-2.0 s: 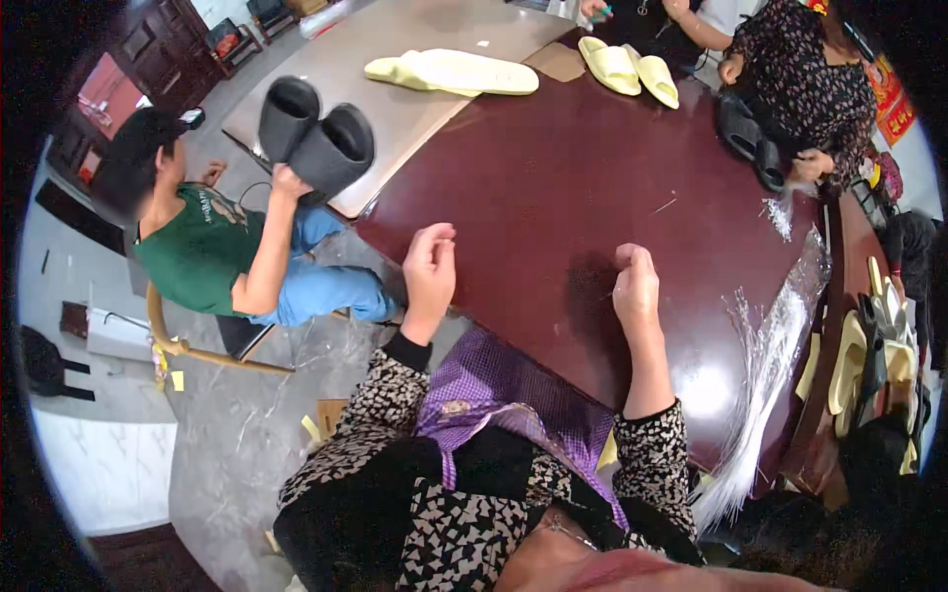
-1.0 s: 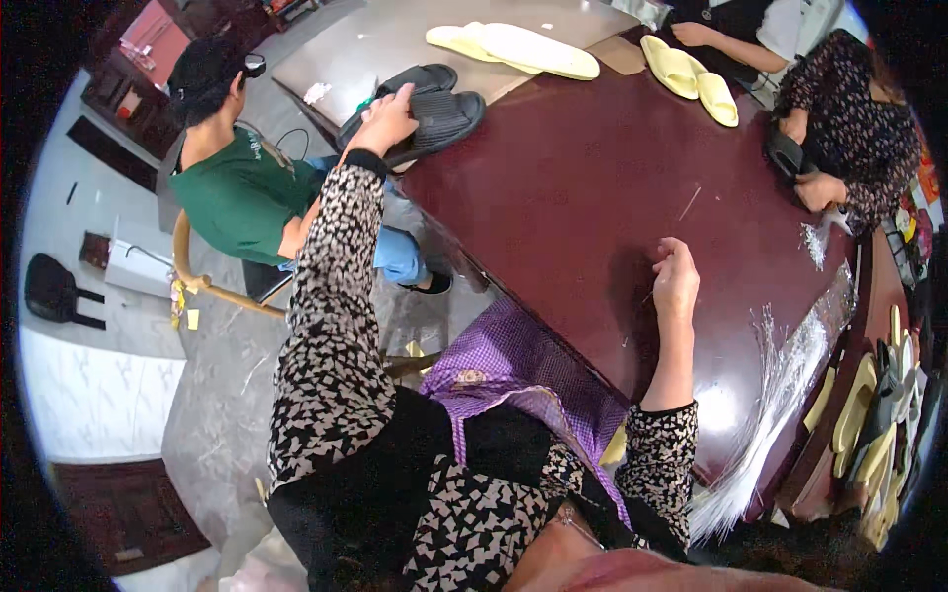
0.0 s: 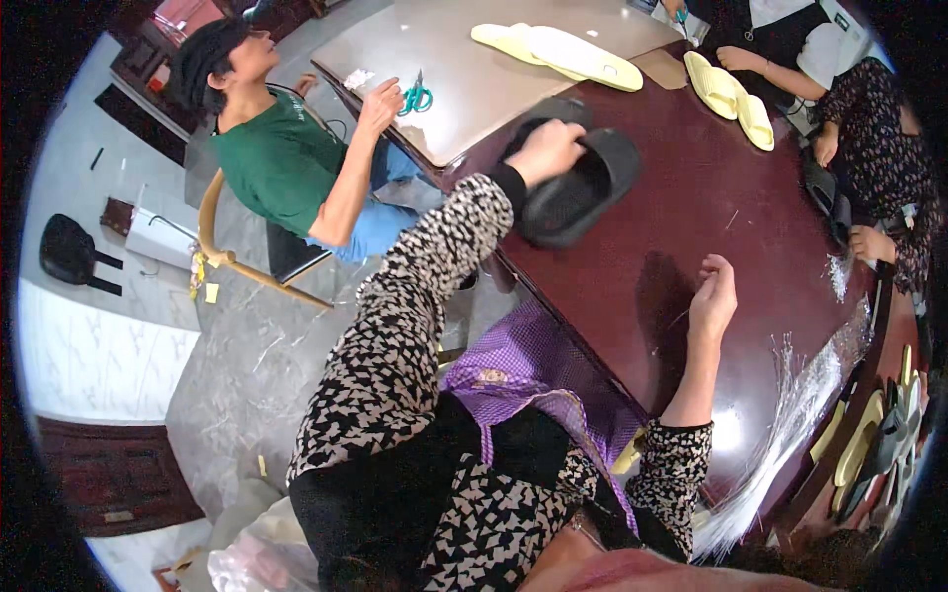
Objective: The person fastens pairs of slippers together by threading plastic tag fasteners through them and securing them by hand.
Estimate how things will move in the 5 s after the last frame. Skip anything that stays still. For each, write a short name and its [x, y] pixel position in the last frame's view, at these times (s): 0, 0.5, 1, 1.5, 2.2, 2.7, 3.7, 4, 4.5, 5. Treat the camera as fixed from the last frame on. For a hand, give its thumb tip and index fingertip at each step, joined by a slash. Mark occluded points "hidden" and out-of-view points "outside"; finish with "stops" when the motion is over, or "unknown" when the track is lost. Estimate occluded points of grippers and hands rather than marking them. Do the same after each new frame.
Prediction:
pair of black slippers: [570, 172] [665, 282] [684, 308] stops
thin plastic tag fastener: [726, 232] [695, 307] [717, 297] [700, 320] [668, 283] [682, 302] [654, 372] [667, 356] [689, 316] [691, 324]
left hand: [580, 148]/[582, 137] [689, 278]/[694, 254] [697, 313]/[711, 287] [684, 323]/[694, 314] [651, 359]/[655, 356] [651, 342]/[651, 344] [636, 340]/[636, 347] [652, 326]/[650, 332] [687, 281]/[685, 286] [689, 280]/[691, 281]
right hand: [714, 273]/[711, 258] [751, 279]/[753, 265] [766, 292]/[772, 275] [713, 321]/[714, 300] [686, 338]/[683, 317] [680, 342]/[682, 308] [660, 397]/[664, 392] [676, 378]/[676, 373] [714, 335]/[716, 323] [756, 299]/[758, 308]

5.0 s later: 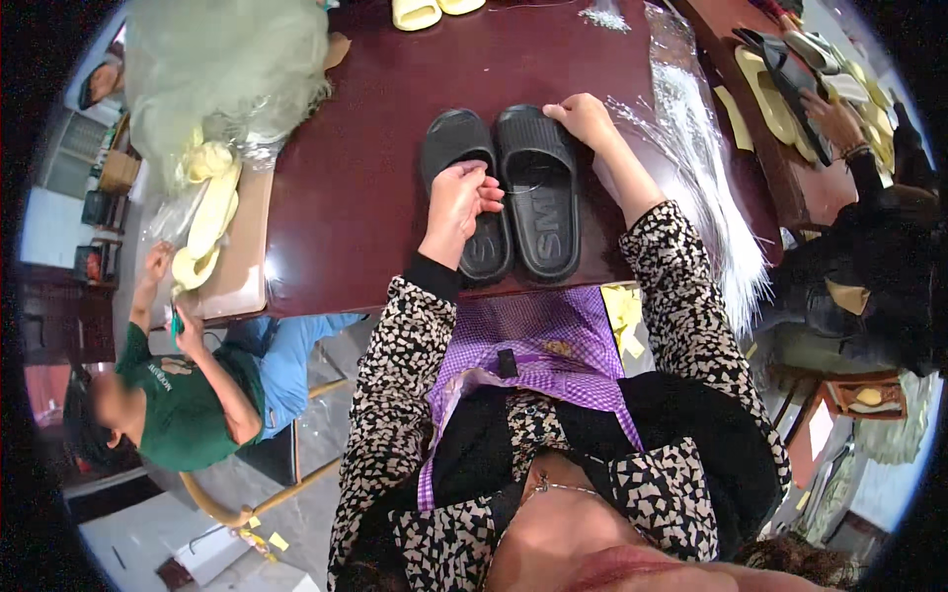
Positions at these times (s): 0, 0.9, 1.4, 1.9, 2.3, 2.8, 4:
pair of black slippers: [502, 192] [502, 192] [502, 192] [523, 229] stops
thin plastic tag fastener: [526, 186] [449, 113] [478, 113] [501, 119] stops
left hand: [480, 166]/[486, 163] [484, 168]/[483, 154] [470, 170]/[468, 158] [497, 124]/[499, 125] [484, 118]/[487, 119] [490, 120]/[490, 120] [491, 126]/[490, 122]
right hand: [552, 109]/[563, 112] [448, 109]/[459, 116] [479, 100]/[477, 109] [513, 105]/[505, 110] [517, 122]/[512, 122] [511, 128]/[509, 123] [510, 124]/[510, 111]

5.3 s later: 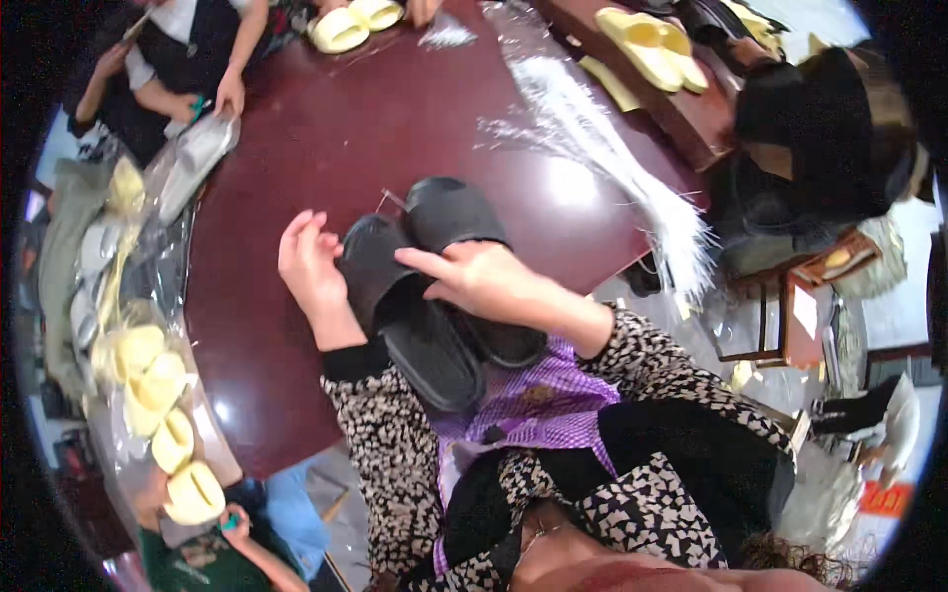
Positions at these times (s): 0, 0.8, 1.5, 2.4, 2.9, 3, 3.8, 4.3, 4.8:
pair of black slippers: [441, 289] [539, 134] [636, 19] stops
thin plastic tag fastener: hidden hidden hidden [506, 134] [451, 185] [431, 181] [370, 275] [355, 240] hidden
left hand: [313, 218]/[309, 211] [312, 225]/[308, 217] [322, 220]/[320, 210] [385, 203]/[387, 198] [412, 191]/[417, 190] [385, 185]/[389, 184] [324, 288]/[332, 287] [274, 366]/[246, 345] unknown
right hand: [437, 291]/[418, 257] [542, 91]/[539, 79] [631, 75]/[633, 77] [525, 144]/[523, 142] [482, 191]/[480, 190] [526, 176]/[523, 173] [404, 253]/[381, 243] [395, 231]/[392, 229] [387, 225]/[384, 224]

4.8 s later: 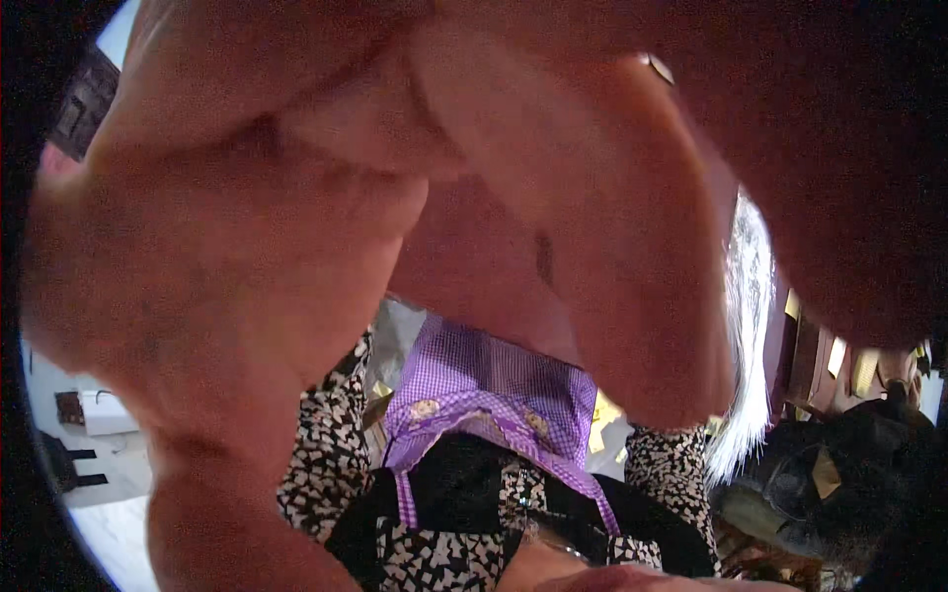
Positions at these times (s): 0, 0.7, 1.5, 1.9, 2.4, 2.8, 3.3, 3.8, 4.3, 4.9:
pair of yellow slippers: [155, 143] [155, 143] [155, 143] [155, 143] [155, 143] [155, 143] [155, 143] [155, 143] [329, 187] [348, 185]
thin plastic tag fastener: hidden hidden [538, 198] [550, 186] [554, 190] [564, 186] stops
left hand: [324, 377]/outside [237, 275]/[187, 127] [421, 280]/[418, 254] [435, 269]/[438, 255] [436, 270]/[439, 259] [297, 197]/[282, 170] [272, 218]/[240, 186] [245, 176]/[243, 148] [301, 181]/[304, 156] [354, 182]/[359, 163]

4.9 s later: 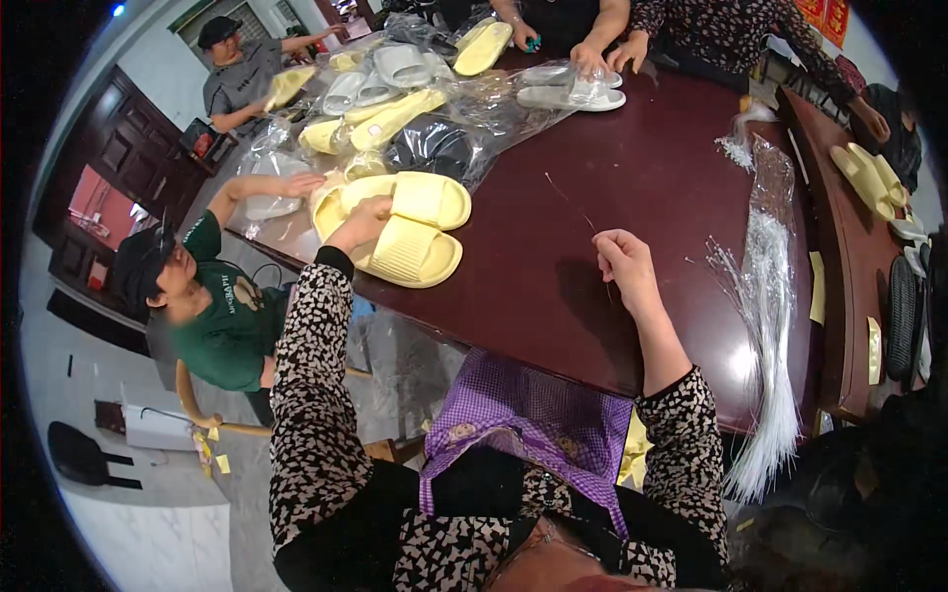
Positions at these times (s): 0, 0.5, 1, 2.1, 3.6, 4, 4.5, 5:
pair of yellow slippers: [397, 226] [520, 246] [605, 273] [595, 274] stops
thin plastic tag fastener: [585, 219] [651, 192] [679, 199] [587, 298] [608, 264] [621, 267] [639, 178] [611, 166]
left hand: [401, 222]/[406, 206] [520, 214]/[506, 220] [587, 267]/[580, 255] [545, 265]/[552, 269] [579, 247]/[581, 250] [582, 243]/[584, 242] stops
right hand: [601, 239]/[594, 244] [658, 212]/[651, 214] [685, 211]/[676, 212] [602, 307]/[601, 298] [633, 288]/[628, 282] [684, 235]/[685, 246] [638, 192]/[643, 191] [614, 180]/[613, 180]

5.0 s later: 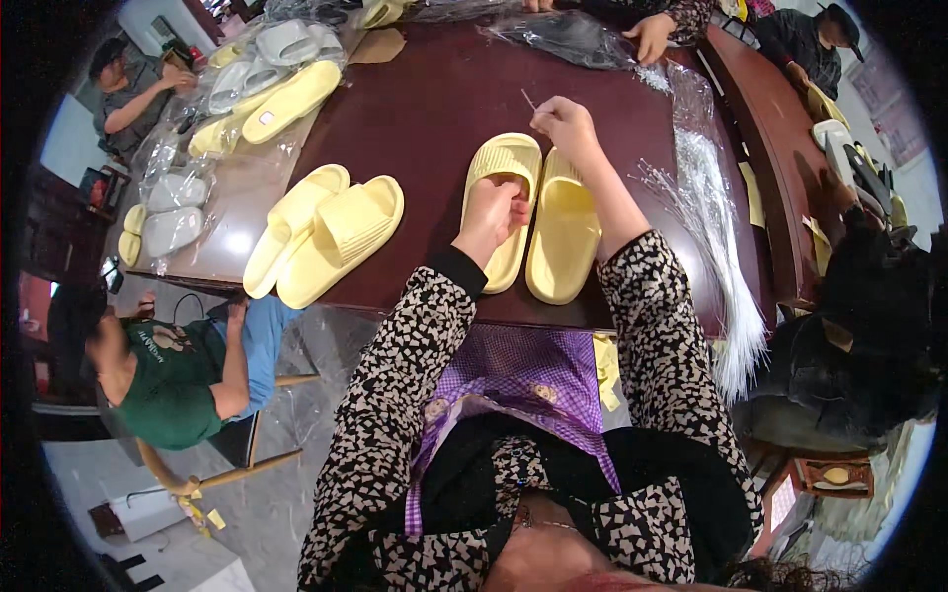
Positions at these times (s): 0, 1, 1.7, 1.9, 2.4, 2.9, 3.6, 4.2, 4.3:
pair of yellow slippers: [533, 216] [539, 247] [540, 252] [540, 252] [540, 252] [540, 252] [538, 248] stops
thin plastic tag fastener: [530, 104] [547, 137] [540, 153] [539, 154] [540, 153] [538, 157] [536, 143] [537, 160] [537, 160]
left hand: [515, 187]/[520, 186] [529, 151]/[533, 154] [527, 152]/[533, 152] [529, 153]/[535, 152] [530, 153]/[536, 153] [525, 154]/[534, 160] [511, 150]/[515, 147] [305, 231]/[291, 200] [324, 221]/[315, 186]
right hand: [535, 117]/[533, 117] [555, 148]/[552, 150] [548, 163]/[547, 166] [550, 162]/[548, 167] [549, 161]/[547, 166] [549, 160]/[545, 163] [555, 157]/[550, 157] [562, 201]/[556, 182] [555, 222]/[550, 197]

